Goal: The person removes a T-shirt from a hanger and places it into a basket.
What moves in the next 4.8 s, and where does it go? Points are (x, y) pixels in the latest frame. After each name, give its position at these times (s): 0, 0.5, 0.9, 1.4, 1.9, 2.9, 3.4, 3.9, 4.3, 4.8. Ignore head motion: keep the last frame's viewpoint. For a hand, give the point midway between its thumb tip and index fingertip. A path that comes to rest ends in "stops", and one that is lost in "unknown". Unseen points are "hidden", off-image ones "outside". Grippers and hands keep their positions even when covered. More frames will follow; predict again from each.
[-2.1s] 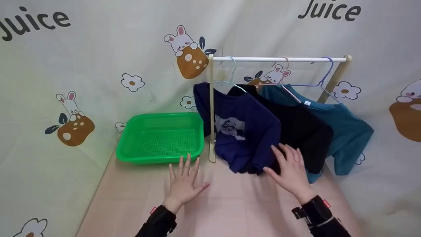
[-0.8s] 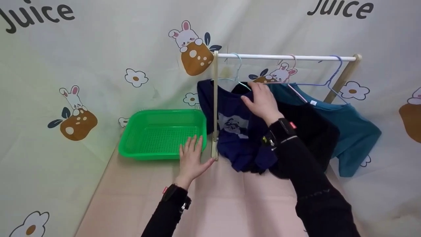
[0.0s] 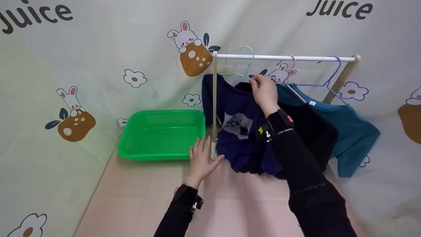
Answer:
navy blue T-shirt: (241, 124) (253, 133) (256, 142) (252, 151) (246, 153) (243, 159) (239, 165) (240, 167) (241, 169) (247, 171)
light blue hanger: (245, 76) (266, 93) (266, 120) (258, 141) (262, 147) (261, 147) (249, 155) (241, 154) (226, 147) (235, 151)
left hand: (214, 148) (216, 146) (215, 138) (217, 140) (215, 151) (207, 151) (214, 159) (197, 159) (181, 158) (190, 159)
right hand: (249, 81) (269, 96) (268, 124) (260, 145) (265, 150) (271, 151) (257, 155) (264, 155) (273, 158) (273, 149)

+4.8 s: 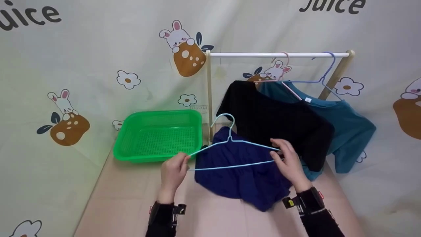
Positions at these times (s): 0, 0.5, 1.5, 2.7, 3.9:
light blue hanger: (232, 150) (253, 120) (265, 92) (232, 92) (231, 92)
left hand: (186, 160) (178, 150) (178, 162) (222, 177) (208, 173)
right hand: (270, 148) (294, 131) (308, 92) (275, 111) (268, 163)

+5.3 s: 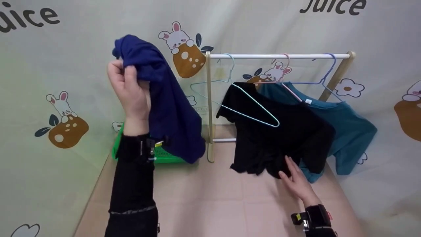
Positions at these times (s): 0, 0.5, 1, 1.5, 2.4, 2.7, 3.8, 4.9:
navy blue T-shirt: (164, 102) (159, 121) (165, 136) (161, 140) stops
black T-shirt: (275, 130) (275, 130) (275, 130) (275, 130) (275, 130) (275, 130) (271, 138) (266, 157)
pink hanger: (282, 84) (282, 84) (282, 84) (282, 84) (282, 84) (282, 84) (286, 98) (274, 155)
left hand: (128, 68) (135, 96) (151, 137) (160, 151) (181, 160) (192, 165) (209, 176) (219, 167)
right hand: (280, 166) (280, 167) (283, 155) (287, 127) (286, 93) (281, 86) (287, 94) (275, 157)

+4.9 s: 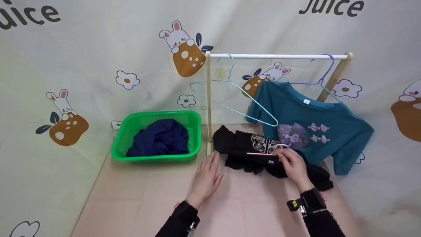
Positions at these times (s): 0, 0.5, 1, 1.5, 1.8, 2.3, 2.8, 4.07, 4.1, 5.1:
black T-shirt: (264, 155) (258, 163) (258, 162) (256, 161) (255, 162) (251, 168) (250, 170) (255, 169) stops
pink hanger: (273, 154) (261, 161) (267, 157) (273, 151) (266, 150) (260, 148) (259, 138) (286, 97) (284, 96) (270, 91)
left hand: (218, 166) (224, 168) (209, 163) (202, 161) (208, 165) (214, 177) (215, 185) (201, 180) (201, 181) (208, 183)
right hand: (274, 156) (264, 162) (273, 156) (281, 151) (275, 150) (269, 145) (274, 137) (297, 90) (295, 88) (270, 80)

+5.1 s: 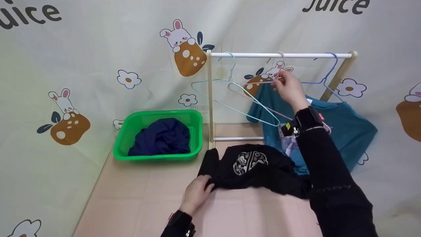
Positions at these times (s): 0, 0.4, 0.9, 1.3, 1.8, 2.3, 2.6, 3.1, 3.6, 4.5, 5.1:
black T-shirt: (257, 169) (257, 169) (257, 169) (257, 169) (259, 170) (214, 151) (187, 125) (166, 117) (172, 130) (176, 134) (176, 134)
left hand: (210, 183) (221, 176) (222, 176) (221, 179) (216, 165) (190, 124) (161, 98) (158, 98) (175, 147) (185, 153) (191, 159)
right hand: (272, 79) (275, 90) (286, 104) (295, 121) (306, 132) (313, 133) (314, 133) (317, 133) (319, 131) (322, 100) (321, 93)

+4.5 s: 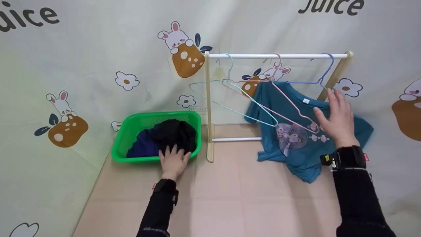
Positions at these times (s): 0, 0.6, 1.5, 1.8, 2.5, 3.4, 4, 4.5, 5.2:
teal T-shirt: (309, 128) (309, 128) (312, 129) (313, 129) (298, 146) (288, 151) (255, 157) (249, 161) (248, 163)
purple-blue hanger: (320, 84) (320, 84) (321, 80) (327, 83) (317, 123) (290, 154) (264, 163) (263, 162) (269, 154)
left hand: (184, 154) (190, 160) (212, 184) (215, 183) (214, 175) (217, 173) (225, 168) (217, 166) (202, 160)
right hand: (319, 100) (318, 93) (323, 84) (329, 86) (317, 126) (291, 159) (265, 166) (266, 165) (276, 159)

